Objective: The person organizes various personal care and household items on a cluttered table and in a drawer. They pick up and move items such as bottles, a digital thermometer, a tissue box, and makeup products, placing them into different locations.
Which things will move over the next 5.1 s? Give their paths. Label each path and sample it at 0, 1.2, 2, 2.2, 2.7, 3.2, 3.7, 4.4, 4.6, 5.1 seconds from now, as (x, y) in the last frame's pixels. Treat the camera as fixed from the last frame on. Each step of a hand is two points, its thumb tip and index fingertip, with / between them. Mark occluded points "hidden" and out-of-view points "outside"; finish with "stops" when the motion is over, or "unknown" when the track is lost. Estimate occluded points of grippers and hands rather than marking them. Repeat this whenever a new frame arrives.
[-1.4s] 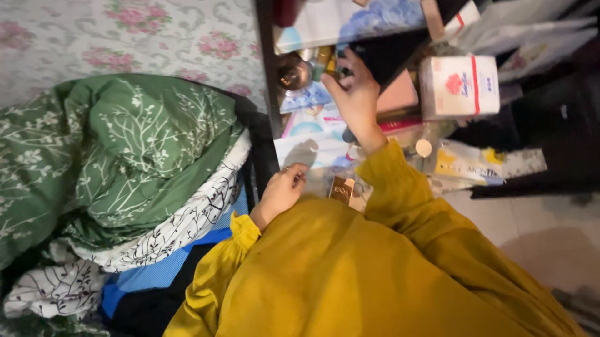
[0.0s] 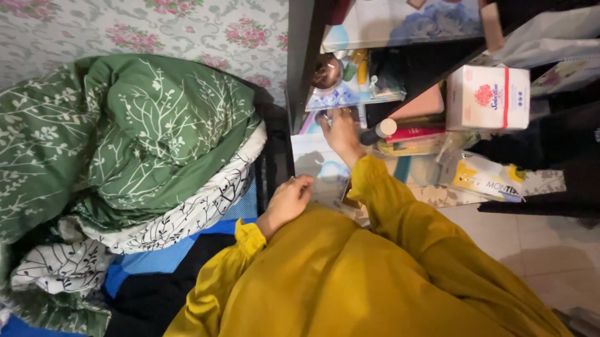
small white tube with pink cap: hidden (374, 149) (374, 149) (374, 149) (374, 149) (374, 149) (374, 149) (348, 114) (351, 113) (344, 113)
perfume bottle with square rose-gold cap: (352, 198) (352, 198) (352, 198) (352, 198) (352, 198) (352, 198) (352, 198) (352, 198) (352, 198) (371, 184)
left hand: (309, 188)/(312, 180) (327, 179)/(330, 171) (340, 155)/(343, 146) (341, 152)/(344, 141) (329, 137)/(333, 120) (351, 141)/(355, 129) (351, 166)/(355, 158) (325, 175)/(326, 167) (324, 177)/(326, 170) (336, 174)/(339, 167)
right hand: (322, 121)/(331, 108) (382, 139)/(395, 119) unknown

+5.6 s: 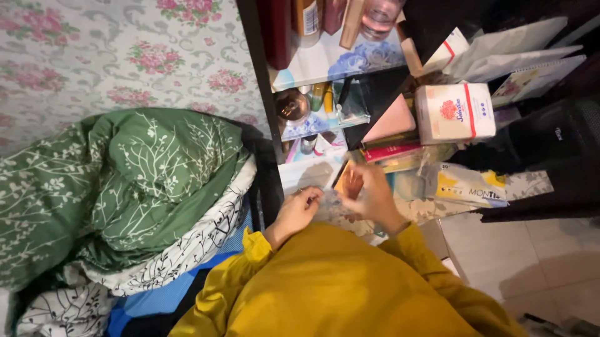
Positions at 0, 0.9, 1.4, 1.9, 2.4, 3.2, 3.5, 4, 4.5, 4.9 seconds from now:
perfume bottle with square rose-gold cap: (351, 182) (351, 139) (340, 115) (337, 102) (344, 95) (349, 93) (348, 93) (347, 105) stops
left hand: (317, 202)/(320, 195) (298, 205)/(301, 198) (300, 204)/(303, 197) (300, 204)/(302, 196) (325, 162)/(332, 149) (308, 95)/(310, 88) (308, 97)/(310, 93) (326, 100)/(322, 85) (332, 183)/(335, 177) (325, 189)/(327, 182)
right hand: (343, 198)/(353, 165) (345, 152)/(348, 128) (330, 124)/(339, 114) (330, 120)/(332, 107) (336, 116)/(335, 105) (345, 116)/(349, 108) (346, 118)/(350, 110) (354, 140)/(361, 125) (445, 214)/(443, 216) (415, 186)/(414, 189)

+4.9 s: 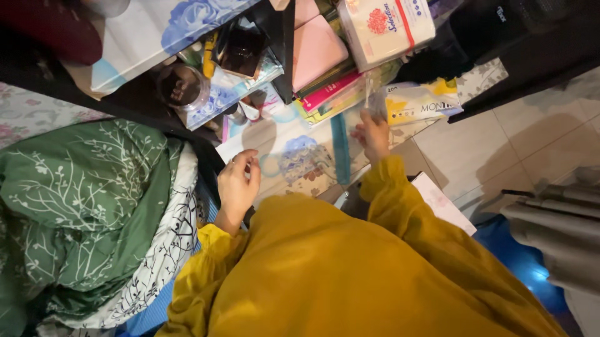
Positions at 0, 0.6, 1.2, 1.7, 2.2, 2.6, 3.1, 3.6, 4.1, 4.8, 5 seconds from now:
slim clear plastic thermometer case: (375, 98) (368, 92) (370, 111) (284, 154) (273, 137) (261, 105) hidden hidden hidden hidden hidden
small clear jar with shiny lid: (320, 198) (320, 198) (320, 198) (320, 198) (320, 198) (320, 198) (320, 198) (320, 198) (320, 172) (224, 103) (221, 88)
left hand: (255, 161)/(255, 153) (253, 175)/(253, 166) (285, 162)/(283, 153) (290, 159)/(288, 150) (276, 163)/(267, 145) (256, 192)/(255, 185) (259, 184)/(259, 176) (272, 167)/(268, 150) (270, 160)/(269, 147) (217, 148)/(215, 141) (220, 154)/(218, 146)
right hand: (363, 114)/(365, 116) (370, 104)/(370, 102) (364, 123)/(363, 122) (296, 171)/(290, 151) (285, 135)/(281, 128) (273, 109)/(270, 106) (269, 103)/(256, 96) (316, 172)/(321, 149) (318, 166)/(314, 151) (213, 108)/(211, 87) (212, 101)/(214, 79)

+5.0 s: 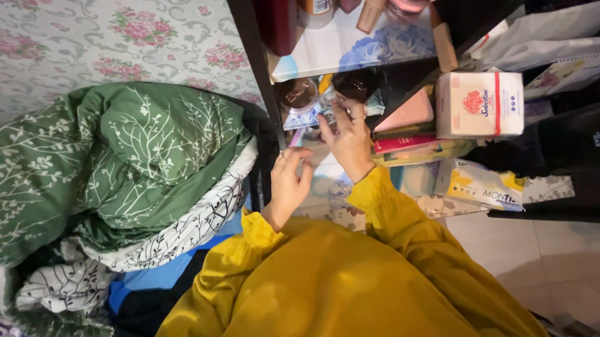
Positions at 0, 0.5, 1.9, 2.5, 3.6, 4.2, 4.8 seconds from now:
white Selection cotton pack with red stripe: (481, 105) (481, 105) (471, 168) (399, 191) (356, 205) hidden hidden
black fuzzy scrunchie: (497, 157) (497, 157) hidden (498, 158) (407, 218) hidden hidden
yellow and white Montiss tissue pack: (484, 186) (484, 186) (484, 186) (484, 186) (484, 186) (485, 187) (441, 187)
left hand: (306, 163)/(308, 155) (320, 163)/(324, 155) (380, 179)/(381, 160) (367, 191)/(371, 173) (318, 198)/(337, 190) unknown
right hand: (321, 117)/(333, 100) (365, 143)/(371, 137) (453, 207)/(449, 191) (510, 173)/(525, 156) (405, 216)/(402, 193) (467, 187)/(449, 186) (432, 211)/(431, 212)

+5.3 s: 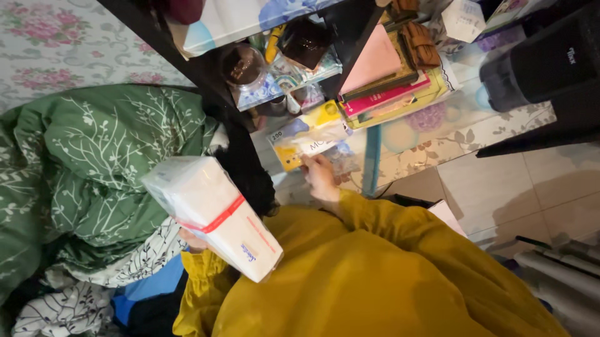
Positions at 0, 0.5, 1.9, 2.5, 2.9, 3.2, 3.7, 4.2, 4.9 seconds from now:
white Selection cotton pack with red stripe: hidden hidden (340, 161) (451, 230) (447, 234) (459, 217) (520, 248) (512, 240) (482, 198)
black fuzzy scrunchie: hidden hidden hidden (373, 178) (457, 189) (469, 186) hidden hidden outside
teal comb: (372, 161) (369, 153) (412, 105) stops
right hand: (304, 156)/(307, 163) (353, 172)/(370, 166) (424, 176)/(392, 154) (431, 263)/(438, 244) (458, 275)/(450, 235) (491, 249)/(473, 212) (531, 257)/(507, 209) (495, 216)/(478, 202) outside

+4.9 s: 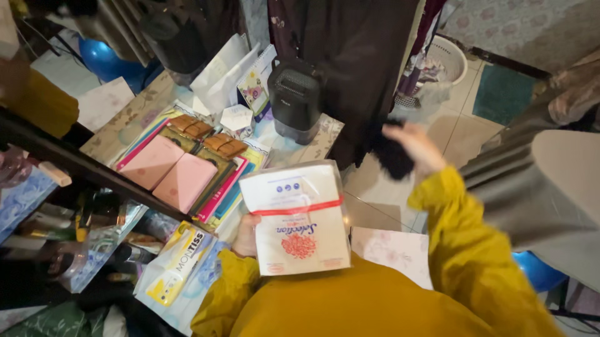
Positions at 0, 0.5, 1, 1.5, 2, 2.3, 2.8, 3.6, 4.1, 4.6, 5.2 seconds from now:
white Selection cotton pack with red stripe: (296, 218) (293, 212) (298, 196) (276, 197) (258, 206) (273, 204) (298, 237) outside outside outside hidden
black fuzzy scrunchie: (392, 152) (386, 43) (361, 27) outside outside outside hidden hidden hidden hidden hidden
left hand: (257, 219)/(285, 199) (256, 217)/(273, 189) (262, 201)/(282, 182) (244, 215)/(256, 190) (227, 223)/(240, 199) (236, 213)/(254, 188) (263, 236)/(288, 215) outside outside outside outside
right hand: (388, 132)/(385, 136) (394, 18)/(389, 21) (362, 10)/(366, 6) outside (324, 22)/outside (332, 130)/(331, 114) (357, 255)/(353, 230) outside outside outside unknown

